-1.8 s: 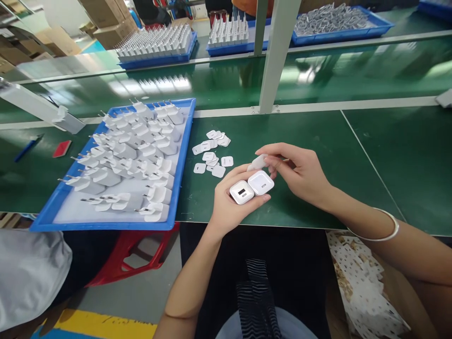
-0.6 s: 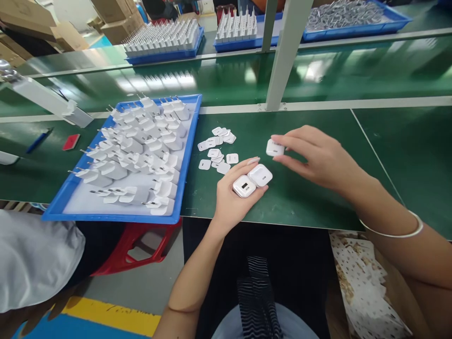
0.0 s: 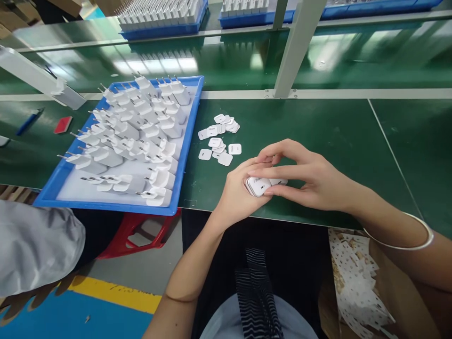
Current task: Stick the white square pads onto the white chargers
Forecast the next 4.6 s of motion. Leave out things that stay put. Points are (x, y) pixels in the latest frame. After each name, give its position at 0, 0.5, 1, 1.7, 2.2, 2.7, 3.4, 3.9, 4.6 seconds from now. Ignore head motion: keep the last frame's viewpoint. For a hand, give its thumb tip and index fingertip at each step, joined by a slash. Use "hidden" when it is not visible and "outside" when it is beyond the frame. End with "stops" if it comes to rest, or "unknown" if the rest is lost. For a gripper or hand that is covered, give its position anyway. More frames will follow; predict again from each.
pair of white chargers: (264, 184) (266, 183) (266, 184) (264, 180) (262, 179) (260, 180) (265, 184) (261, 180) (186, 338)
white square pad: (259, 186) (260, 186) (259, 186) (256, 183) (254, 184) (252, 182) (257, 191) (254, 182) outside
left hand: (280, 190)/(278, 165) (282, 189)/(278, 164) (282, 189)/(279, 165) (276, 187)/(277, 168) (277, 187)/(278, 168) (270, 184)/(273, 163) (277, 186)/(282, 166) (274, 178)/(274, 159) (200, 326)/(225, 291)
right hand: (269, 188)/(250, 179) (269, 189)/(250, 179) (269, 188)/(249, 180) (276, 179)/(261, 167) (269, 186)/(257, 187) (274, 199)/(257, 198) (286, 189)/(265, 178) (268, 198)/(248, 193) (272, 190)/(263, 180)

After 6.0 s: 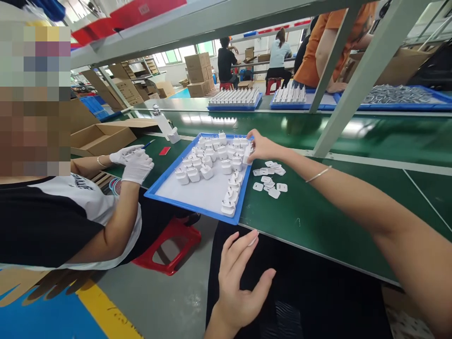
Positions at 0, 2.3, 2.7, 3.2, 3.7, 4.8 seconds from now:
pair of white chargers: hidden outside (405, 187) (324, 187) (305, 193) (305, 200)
left hand: (267, 267)/(259, 240) (302, 200)/(288, 186) (324, 210)/(316, 180) (355, 213)/(309, 170) (329, 207)/(318, 183) (314, 202)/(311, 183)
right hand: (243, 148)/(242, 143) outside (433, 197)/(391, 172) (315, 209)/(353, 187) (335, 185)/(327, 175) (325, 196)/(330, 184)

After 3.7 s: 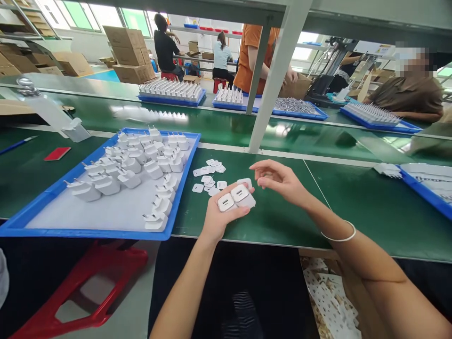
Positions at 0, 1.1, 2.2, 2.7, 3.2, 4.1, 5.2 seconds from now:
pair of white chargers: (235, 197) (237, 203) (244, 207) (244, 207) (241, 206) (240, 207) (217, 219)
white square pad: hidden (251, 188) (248, 197) (247, 198) (245, 198) (244, 200) (223, 213)
left hand: (253, 208)/(246, 185) (245, 204)/(241, 185) (250, 205)/(244, 188) (249, 205)/(244, 189) (249, 205)/(245, 189) (247, 207)/(244, 190) (235, 226)/(229, 204)
right hand: (256, 186)/(251, 177) (251, 197)/(253, 185) (247, 210)/(252, 197) (245, 212)/(253, 199) (247, 209)/(247, 192) (245, 212)/(244, 198) (235, 192)/(235, 184)

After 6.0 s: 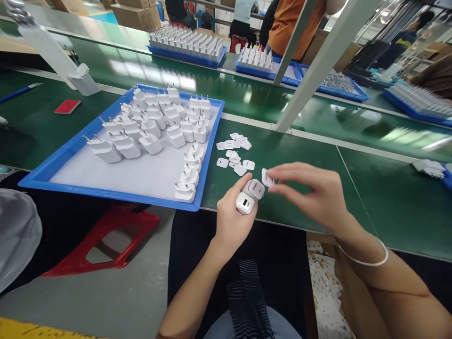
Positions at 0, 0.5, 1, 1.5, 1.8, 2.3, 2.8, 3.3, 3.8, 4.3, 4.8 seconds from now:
white square pad: (268, 177) (251, 205) (249, 206) (251, 207) (253, 208) (268, 208) (284, 184) (281, 185) (281, 217) (282, 216) (283, 220)
left hand: (257, 200)/(251, 175) (266, 203)/(229, 168) (265, 203)/(232, 167) (260, 201)/(234, 169) (264, 208)/(239, 174) (264, 205)/(238, 170) (252, 197)/(245, 174) (252, 196)/(248, 175) (253, 196)/(248, 175) (255, 195)/(250, 175) (256, 199)/(258, 180)
right hand: (269, 186)/(267, 178) (259, 217)/(256, 211) (256, 216)/(255, 215) (255, 213)/(254, 202) (255, 214)/(254, 203) (263, 209)/(267, 212) (281, 186)/(274, 181) (280, 187)/(279, 178) (285, 219)/(281, 213) (287, 223)/(281, 216) (286, 226)/(282, 224)

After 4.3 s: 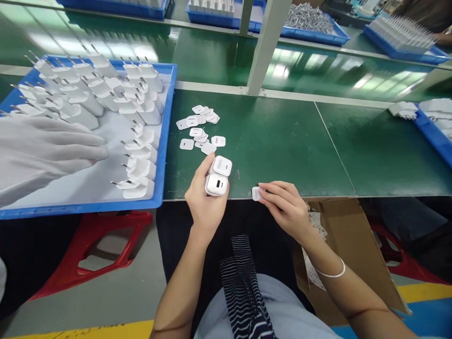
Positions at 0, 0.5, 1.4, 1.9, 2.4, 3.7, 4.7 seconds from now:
pair of white chargers: (219, 176) (226, 179) (238, 194) (240, 195) (238, 194) (236, 199) (239, 204)
white square pad: (222, 166) (231, 170) (242, 182) (244, 183) (241, 184) (242, 189) (245, 193)
white square pad: (258, 193) (259, 196) (241, 205) (241, 206) (239, 205) (230, 210) (233, 215)
left hand: (225, 178)/(213, 157) (227, 181)/(223, 160) (247, 198)/(241, 170) (246, 197)/(246, 172) (247, 200)/(244, 173) (250, 198)/(238, 174) (247, 203)/(241, 178)
right hand: (264, 199)/(255, 194) (264, 202)/(258, 202) (242, 218)/(238, 213) (240, 219)/(237, 215) (239, 218)/(236, 215) (236, 222)/(248, 181) (234, 214)/(250, 187)

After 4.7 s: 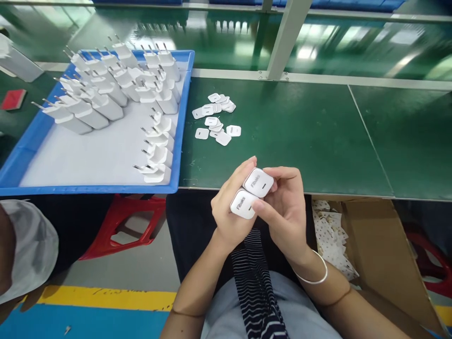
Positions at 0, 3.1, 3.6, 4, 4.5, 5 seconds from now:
pair of white chargers: hidden (451, 80) (338, 144) (237, 179) (207, 176) (212, 171)
right hand: (246, 204)/(264, 176) outside (314, 159)/(367, 128) (243, 211)/(269, 174) (229, 138)/(229, 129) (226, 138)/(229, 130)

